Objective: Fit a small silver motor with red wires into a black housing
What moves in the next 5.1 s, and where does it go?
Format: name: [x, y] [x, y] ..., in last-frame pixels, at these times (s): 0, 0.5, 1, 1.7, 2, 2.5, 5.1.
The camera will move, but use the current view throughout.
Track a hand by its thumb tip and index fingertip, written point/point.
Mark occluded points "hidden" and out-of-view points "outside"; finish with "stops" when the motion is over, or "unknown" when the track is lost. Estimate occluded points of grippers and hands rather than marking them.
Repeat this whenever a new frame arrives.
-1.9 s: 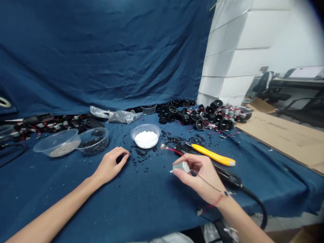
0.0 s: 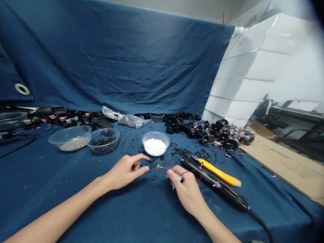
small silver motor with red wires: [178, 178] [176, 199] [176, 194] [175, 191] [175, 188] [172, 186] [187, 179]
left hand: [149, 168]/[150, 161] [145, 172]/[148, 169] [144, 164]/[147, 167] [143, 160]/[146, 162] [144, 162]/[147, 165] [147, 171]/[150, 173] [148, 171]/[151, 171]
right hand: [167, 171]/[168, 182] [162, 205]/[173, 201] [164, 194]/[170, 196] [164, 191]/[172, 195] [165, 188]/[172, 186] [161, 186]/[171, 186] [180, 180]/[192, 185]

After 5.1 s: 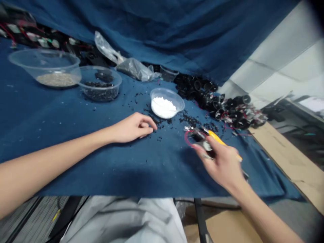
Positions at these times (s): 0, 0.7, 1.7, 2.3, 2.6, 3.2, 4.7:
small silver motor with red wires: [207, 146] [217, 146] [194, 122] [305, 107] [290, 130] [282, 125] [175, 122]
left hand: [158, 129]/[160, 130] [195, 155]/[192, 151] [224, 176]/[206, 182] [194, 101]/[187, 107] [202, 103]/[198, 98] [207, 92]/[202, 90] [168, 118]/[175, 119]
right hand: [198, 146]/[208, 153] [212, 145]/[201, 152] [185, 124]/[185, 118] [320, 94]/[301, 103] [298, 118]/[300, 126] [296, 116]/[296, 117] [169, 133]/[157, 107]

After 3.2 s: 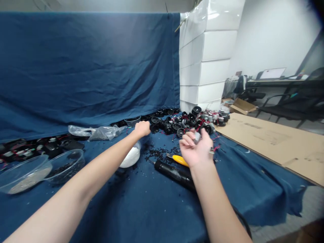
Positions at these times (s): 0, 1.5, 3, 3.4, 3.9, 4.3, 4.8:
small silver motor with red wires: [196, 137] [102, 187] [108, 192] [110, 193] [107, 197] [102, 182] [105, 170]
round black housing: hidden [108, 206] [108, 206] [108, 206] [108, 206] [107, 185] [111, 195]
left hand: [155, 129]/[152, 128] [96, 186]/[103, 183] [107, 185]/[110, 187] [108, 188]/[110, 189] [106, 189]/[107, 189] [109, 192]/[113, 178] [106, 196]/[116, 183]
right hand: [201, 126]/[195, 130] [95, 203]/[90, 179] [101, 208]/[108, 193] [105, 206]/[110, 193] [105, 206]/[111, 194] [97, 184]/[106, 174] [101, 169]/[112, 162]

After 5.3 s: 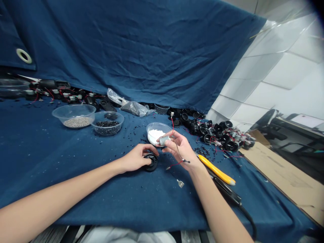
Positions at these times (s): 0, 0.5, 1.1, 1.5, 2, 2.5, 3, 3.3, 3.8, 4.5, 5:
small silver motor with red wires: [164, 140] [163, 141] [162, 142] [158, 145] [155, 146] [155, 146] [153, 146] stops
round black housing: [149, 161] [151, 150] [148, 145] [147, 145] [147, 146] stops
left hand: [150, 163]/[159, 156] [155, 154]/[157, 141] [154, 153]/[156, 138] [154, 152]/[156, 138] [154, 152]/[156, 139] [152, 152]/[156, 140] [149, 151]/[158, 140] [148, 152]/[156, 142] stops
right hand: [164, 142]/[165, 138] [161, 146]/[162, 140] [159, 148]/[160, 140] [154, 149]/[156, 141] [150, 152]/[152, 143] [150, 152]/[152, 145] [149, 152]/[154, 146] [148, 152]/[153, 147] stops

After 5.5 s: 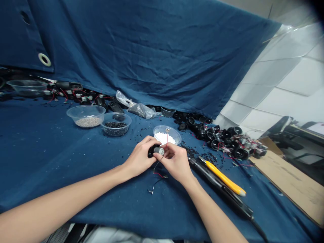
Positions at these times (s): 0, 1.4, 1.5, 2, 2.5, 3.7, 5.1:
small silver motor with red wires: [159, 151] [161, 149] [161, 148] [167, 145] hidden [160, 177] [160, 179]
round black housing: [153, 151] [153, 151] [153, 150] [160, 142] [158, 152] [158, 179] [155, 181]
left hand: [154, 155]/[163, 146] [156, 154]/[165, 144] [157, 154]/[165, 141] [165, 152]/[164, 134] [162, 158]/[166, 142] [173, 202]/[171, 165] [176, 221]/[170, 166]
right hand: [154, 155]/[160, 152] [156, 153]/[161, 149] [157, 152]/[162, 147] [167, 142]/[166, 146] [165, 147]/[162, 151] [171, 186]/[160, 172] [158, 183]/[154, 183]

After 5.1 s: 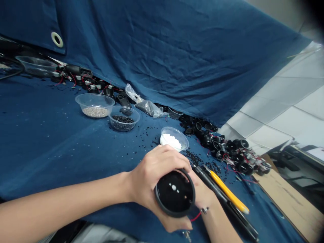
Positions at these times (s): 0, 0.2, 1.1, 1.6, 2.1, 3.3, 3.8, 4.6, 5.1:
small silver motor with red wires: [174, 188] [174, 197] [177, 188] [178, 196] [179, 194] [175, 186] [175, 183] stops
round black housing: [175, 192] [174, 204] [179, 193] [180, 200] [180, 197] [177, 174] [177, 171] stops
left hand: outside/[194, 179] outside/[190, 186] [199, 224]/[193, 174] [201, 239]/[192, 181] [194, 216]/[195, 180] [187, 177]/[189, 172] [186, 175]/[187, 169] [187, 177]/[187, 169] [188, 178]/[187, 170]
right hand: [173, 193]/[164, 190] [176, 204]/[164, 200] [178, 186]/[172, 187] [178, 191]/[182, 194] [172, 187]/[176, 186] [189, 154]/[188, 152] [189, 151]/[189, 153] [193, 154]/[188, 153] [190, 154]/[188, 154]

